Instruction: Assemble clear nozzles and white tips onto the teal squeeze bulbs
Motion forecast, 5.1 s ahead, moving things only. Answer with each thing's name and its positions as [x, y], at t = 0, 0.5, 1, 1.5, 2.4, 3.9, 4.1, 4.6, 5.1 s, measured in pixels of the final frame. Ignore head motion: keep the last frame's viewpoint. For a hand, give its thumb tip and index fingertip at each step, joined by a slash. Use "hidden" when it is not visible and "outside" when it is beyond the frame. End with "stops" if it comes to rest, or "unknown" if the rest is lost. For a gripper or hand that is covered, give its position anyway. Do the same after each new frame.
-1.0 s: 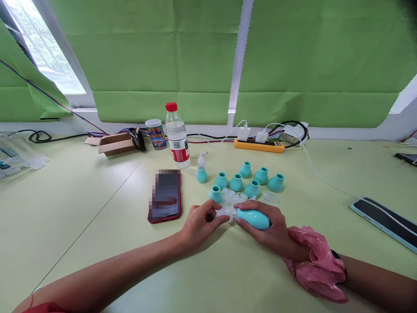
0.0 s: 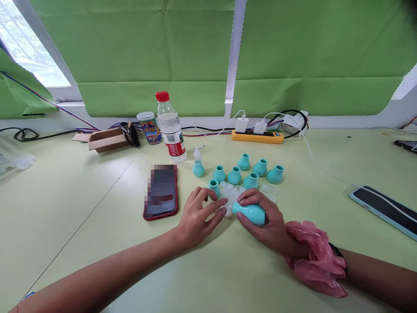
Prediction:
teal squeeze bulb: [251, 213] [250, 217] [252, 221] [254, 222] [253, 218] [253, 220] [253, 220] [253, 222] [258, 207]
left hand: [223, 210]/[228, 202] [221, 215]/[225, 217] [229, 215]/[229, 210] [229, 217]/[233, 215] [223, 211]/[227, 212] [220, 203]/[220, 206] [229, 217]/[229, 209] [223, 215]/[226, 219] [220, 204]/[221, 207]
right hand: [239, 213]/[242, 208] [239, 216]/[241, 211] [240, 220]/[243, 216] [242, 221]/[245, 220] [241, 215]/[244, 214] [241, 217]/[244, 216] [240, 217]/[244, 216] [240, 220]/[243, 220] [243, 207]/[251, 203]

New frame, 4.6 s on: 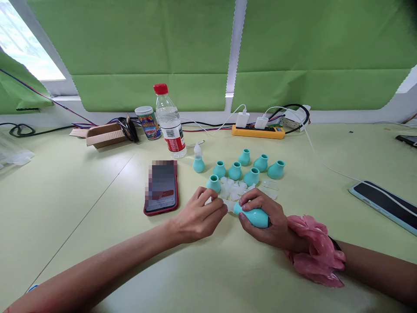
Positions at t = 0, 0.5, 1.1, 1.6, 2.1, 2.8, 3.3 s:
teal squeeze bulb: [254, 217] [260, 202] [248, 238] [254, 246] [232, 277] [274, 206] [288, 181]
clear nozzle tube: [230, 207] hidden hidden [227, 262] [204, 188] hidden hidden
pile of clear nozzles and white tips: [233, 190] [233, 190] [233, 190] [233, 190] [233, 190] [233, 190] [248, 193]
left hand: [224, 209]/[227, 214] [221, 199]/[221, 202] [231, 230]/[220, 244] [224, 253]/[214, 261] [199, 182]/[206, 199] [215, 233]/[218, 209] [251, 228]/[262, 212]
right hand: [241, 215]/[245, 214] [245, 201]/[252, 198] [235, 249]/[233, 236] [250, 264]/[243, 261] [234, 299]/[212, 271] [268, 211]/[265, 196] [281, 177]/[301, 183]

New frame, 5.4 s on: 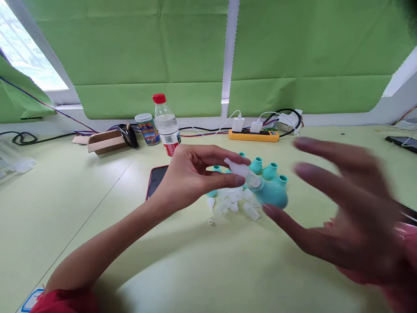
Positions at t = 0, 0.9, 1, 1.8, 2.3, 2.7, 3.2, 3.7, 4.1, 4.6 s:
teal squeeze bulb: [272, 194] [254, 202] [256, 200] [259, 193] [261, 196] [260, 194] [256, 195] [251, 197] [257, 188] [251, 199]
clear nozzle tube: [252, 180] [239, 199] [238, 198] hidden hidden hidden [240, 186] [240, 185] [240, 184] [234, 197]
left hand: [247, 179]/[247, 165] [228, 183]/[239, 181] [230, 192]/[241, 193] [240, 190]/[236, 190] [239, 189]/[240, 188] [237, 190]/[234, 191] [236, 187]/[232, 192] [233, 191]/[225, 201] [225, 182]/[225, 188] [237, 182]/[230, 191]
right hand: [280, 230]/[282, 189] [245, 205]/[250, 209] [244, 204]/[252, 211] [244, 195]/[254, 204] [248, 195]/[254, 198] [247, 195]/[259, 204] [245, 196]/[253, 198] [242, 197]/[253, 203] [246, 189]/[256, 195] [235, 204]/[239, 204]

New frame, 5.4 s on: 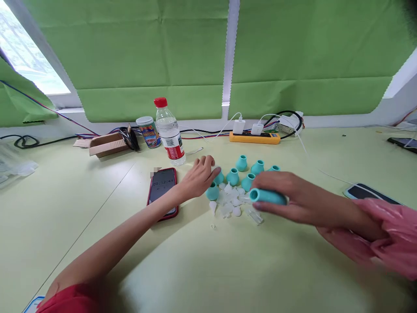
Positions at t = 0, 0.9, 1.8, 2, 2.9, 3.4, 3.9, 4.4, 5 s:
teal squeeze bulb: [268, 197] [232, 162] stops
pile of clear nozzles and white tips: [233, 202] [233, 202] [244, 197] [239, 196] [237, 189] [236, 190] [236, 196] stops
left hand: [220, 169]/[218, 171] [219, 199]/[211, 171] [238, 222]/[249, 196] [236, 223]/[247, 197] [241, 221]/[248, 198] [235, 217]/[247, 199] [238, 235]/[241, 207] [241, 222]/[244, 211] [235, 223]/[243, 214]
right hand: [255, 206]/[254, 200] [229, 162]/[228, 159] [247, 222]/[238, 195] [239, 216]/[231, 188] [236, 210]/[223, 188] [237, 211]/[223, 193] [245, 224]/[231, 200] [240, 199]/[227, 185] [233, 197]/[220, 186]

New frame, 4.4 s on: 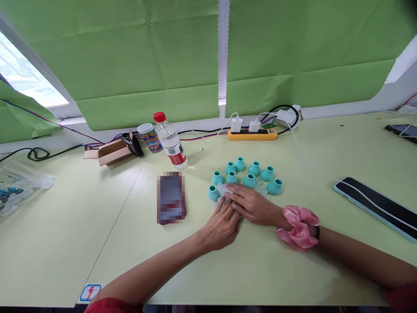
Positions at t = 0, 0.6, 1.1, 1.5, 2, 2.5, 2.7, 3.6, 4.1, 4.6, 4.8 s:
teal squeeze bulb: [213, 193] [213, 193] [213, 193] [213, 193] [217, 181] [212, 175] [210, 172] [206, 170] stops
teal squeeze bulb: [217, 178] [217, 178] [217, 178] [217, 178] [219, 175] [216, 160] stops
teal squeeze bulb: [249, 181] [249, 181] [249, 181] [249, 181] [249, 178] [231, 179] [231, 179] [230, 169] stops
left hand: [238, 224]/[241, 214] [234, 225]/[240, 218] [224, 227]/[232, 213] [223, 226]/[234, 212] [224, 182]/[218, 169] [220, 163]/[213, 159] [222, 164]/[215, 158] [216, 164]/[207, 157] [213, 163]/[204, 162] [239, 226]/[228, 193] [241, 209]/[231, 185]
right hand: [237, 206]/[226, 194] [231, 204]/[221, 195] [248, 224]/[236, 206] [241, 214]/[229, 202] [245, 179]/[242, 168] [229, 180]/[231, 176] [230, 181]/[233, 176] [252, 154]/[253, 152] [263, 144]/[258, 151] [266, 205]/[259, 189] [252, 213]/[245, 194]

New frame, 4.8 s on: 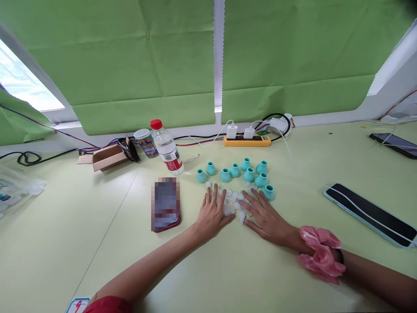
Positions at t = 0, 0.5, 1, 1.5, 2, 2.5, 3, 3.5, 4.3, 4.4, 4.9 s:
pile of clear nozzles and white tips: [233, 203] [228, 194] [225, 190] [226, 187] [222, 188] [221, 187] [229, 183] stops
left hand: [235, 217]/[226, 192] [226, 211]/[227, 194] [214, 205]/[220, 196] [224, 199]/[225, 196] [222, 199]/[220, 197] [220, 196]/[221, 198] [218, 197]/[218, 195] [220, 199]/[222, 195] [221, 200]/[224, 196] [220, 198]/[223, 193] [223, 203]/[223, 201]
right hand: [246, 220]/[239, 202] [233, 199]/[226, 190] [232, 200]/[227, 193] [235, 192]/[230, 192] [226, 195]/[219, 187] [223, 192]/[221, 189] [228, 201]/[224, 198] [226, 200]/[224, 198] [227, 202]/[226, 200] [228, 203]/[226, 203] [229, 206]/[226, 202]

